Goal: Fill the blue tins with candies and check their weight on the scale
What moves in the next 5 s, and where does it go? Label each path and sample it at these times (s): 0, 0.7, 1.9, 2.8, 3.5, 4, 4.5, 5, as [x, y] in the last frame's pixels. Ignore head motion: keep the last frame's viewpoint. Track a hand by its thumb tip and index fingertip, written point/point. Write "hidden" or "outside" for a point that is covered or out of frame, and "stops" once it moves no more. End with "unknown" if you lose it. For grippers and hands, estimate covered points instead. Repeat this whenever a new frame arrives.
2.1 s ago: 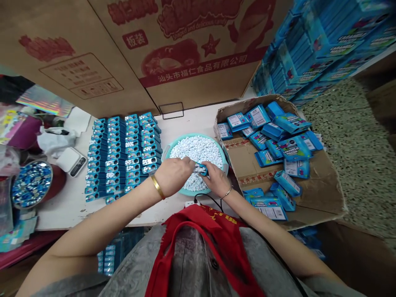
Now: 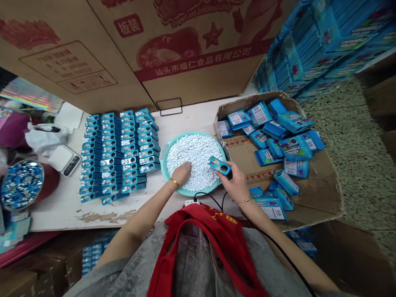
metal scoop: [191, 166] [194, 167] [194, 166] [203, 170] [164, 173] [148, 169] [182, 182] [193, 170]
blue candy tin: [220, 167] [210, 167] [218, 171] [206, 173] [175, 182] [150, 173] stops
blue candy tin: [287, 182] [287, 182] [287, 182] [287, 182] [287, 182] [277, 171] [247, 174] [229, 181]
left hand: [188, 172]/[191, 170] [183, 172]/[186, 168] [193, 169]/[195, 166] [193, 170]/[197, 168] [167, 186]/[162, 179] [149, 178]/[145, 173] [177, 187]/[178, 186] [194, 172]/[194, 168]
right hand: [216, 172]/[223, 163] [209, 171]/[210, 163] [215, 175]/[220, 167] [203, 174]/[203, 167] [255, 167]/[262, 162] [270, 176]/[278, 168] [243, 173]/[239, 166] [226, 182]/[228, 174]

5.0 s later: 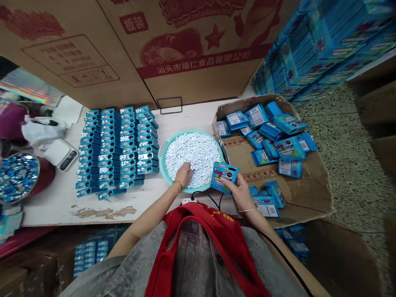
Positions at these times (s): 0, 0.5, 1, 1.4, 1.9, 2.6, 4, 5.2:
metal scoop: [190, 167] [191, 162] [195, 164] [182, 160] [186, 162] [199, 165] [193, 163] [192, 165]
blue candy tin: [225, 177] [211, 164] [204, 165] [201, 161] [211, 163] [206, 167] [206, 162] [215, 158]
left hand: [191, 169]/[192, 166] [182, 167]/[184, 163] [183, 165]/[185, 166] [179, 164]/[182, 162] [183, 166]/[185, 160] [184, 166]/[195, 160] [182, 168]/[185, 164] [187, 170]/[189, 167]
right hand: [222, 178]/[225, 171] [211, 170]/[212, 160] [208, 172]/[205, 162] [198, 162]/[203, 152] [209, 168]/[213, 160] [204, 171]/[201, 162] [209, 169]/[206, 158] [212, 164]/[218, 156]

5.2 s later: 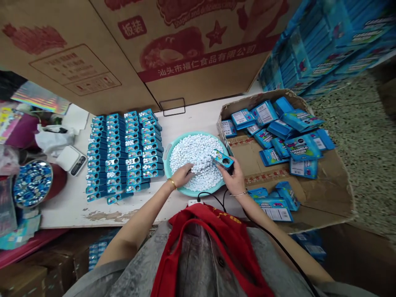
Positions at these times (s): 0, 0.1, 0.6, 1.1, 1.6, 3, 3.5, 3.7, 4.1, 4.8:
metal scoop: [198, 167] [198, 167] [202, 168] [204, 172] [145, 185] [194, 172] [198, 168] [197, 170] [201, 172] [181, 161]
blue candy tin: [223, 161] [222, 161] [207, 168] [202, 182] [149, 193] [155, 181] stops
blue candy tin: [273, 210] [273, 210] [273, 210] [273, 210] [273, 210] [223, 219] [234, 195] [231, 177] [211, 170] [213, 162]
left hand: [194, 173]/[195, 170] [190, 174]/[192, 170] [190, 172]/[194, 170] [193, 189]/[196, 174] [147, 195]/[144, 189] [195, 175]/[196, 171] [198, 172]/[198, 169] [192, 173]/[192, 169] [191, 177]/[192, 173] [174, 165]/[177, 165]
right hand: [219, 167]/[226, 158] [220, 166]/[226, 158] [213, 174]/[208, 164] [199, 188]/[200, 176] [287, 167]/[292, 165] [234, 217]/[210, 200] [236, 199]/[221, 187] [224, 184]/[228, 173] [217, 177]/[212, 165] [211, 169]/[213, 159]

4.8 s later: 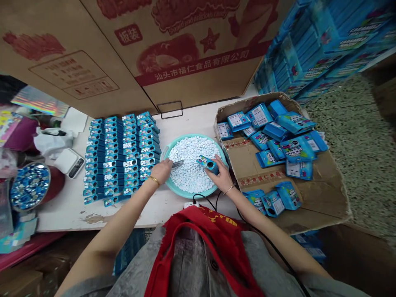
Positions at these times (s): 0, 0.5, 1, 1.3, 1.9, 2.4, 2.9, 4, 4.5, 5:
metal scoop: [177, 164] [190, 169] [194, 172] [197, 171] [192, 166] [189, 170] [201, 169] [190, 170] [202, 169] [202, 167]
blue candy tin: [209, 164] [213, 167] [204, 170] [203, 170] [214, 169] [215, 170] [205, 169] [215, 167] [206, 169] [200, 179]
left hand: [171, 168]/[173, 167] [187, 171]/[188, 168] [184, 176]/[184, 174] [184, 172]/[186, 173] [191, 172]/[195, 168] [180, 171]/[181, 168] [189, 170]/[191, 172] [181, 173]/[183, 169] [192, 172]/[192, 174] [196, 185]/[196, 171]
right hand: [206, 171]/[209, 162] [209, 173]/[213, 165] [208, 177]/[203, 165] [207, 177]/[202, 165] [212, 175]/[215, 165] [213, 176]/[215, 167] [208, 177]/[204, 164] [214, 172]/[216, 163] [208, 177]/[205, 164] [197, 184]/[199, 175]

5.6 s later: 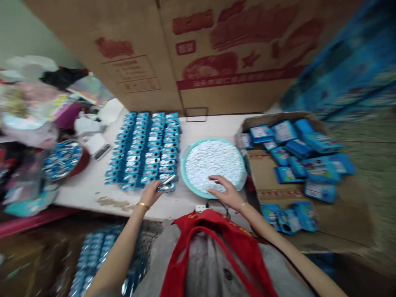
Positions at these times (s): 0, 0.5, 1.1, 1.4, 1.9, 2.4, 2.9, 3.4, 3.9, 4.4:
metal scoop: [167, 181] [167, 175] [195, 172] [211, 168] [214, 167] [220, 162] [222, 159] [214, 163] [217, 161] [228, 160]
blue candy tin: [165, 187] [153, 176] stops
blue candy tin: [321, 169] [324, 154] [299, 167] [287, 184] [245, 179] [227, 167] [226, 168] [239, 168] [231, 166] [223, 167]
left hand: [164, 191]/[163, 187] [171, 180]/[165, 173] [191, 172]/[192, 172] [209, 173]/[212, 170] [213, 171]/[216, 166] [210, 165]/[213, 162] [209, 159]/[212, 160] [212, 167]/[215, 166] [207, 164]/[210, 160] [219, 160]/[222, 162]
right hand: [208, 191]/[208, 181] [316, 148]/[347, 149] [297, 172]/[307, 164] [287, 175]/[295, 171] [245, 178]/[251, 170] [234, 172]/[232, 161] [233, 172]/[230, 162] [240, 169]/[246, 162] [236, 170]/[236, 160] [232, 174]/[228, 161]

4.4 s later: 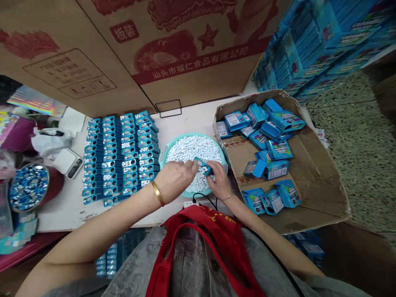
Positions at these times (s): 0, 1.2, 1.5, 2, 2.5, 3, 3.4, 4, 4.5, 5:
metal scoop: [199, 167] [194, 168] [199, 170] [187, 169] [192, 167] [198, 168] [201, 166] [121, 209] [128, 198] [183, 185]
blue candy tin: [203, 167] [206, 166] [203, 169] [213, 165] [215, 162] [203, 170] [205, 174] [121, 221] [109, 206] [113, 200]
blue candy tin: [255, 168] [255, 168] [255, 168] [255, 168] [255, 168] [255, 168] [255, 168] [253, 169] [252, 169] [263, 169]
left hand: [189, 171]/[195, 169] [182, 174]/[186, 170] [187, 173]/[191, 174] [184, 174]/[188, 172] [184, 174]/[187, 168] [185, 172]/[191, 168] [189, 178]/[195, 164] [124, 220]/[121, 212] [132, 204]/[124, 197] [176, 189]/[178, 189]
right hand: [210, 175]/[204, 163] [212, 173]/[207, 163] [208, 176]/[202, 165] [215, 171]/[218, 161] [214, 168]/[220, 159] [208, 175]/[202, 164] [203, 177]/[204, 167] [233, 168]/[237, 161] [246, 161]/[258, 158] [266, 177]/[268, 162]

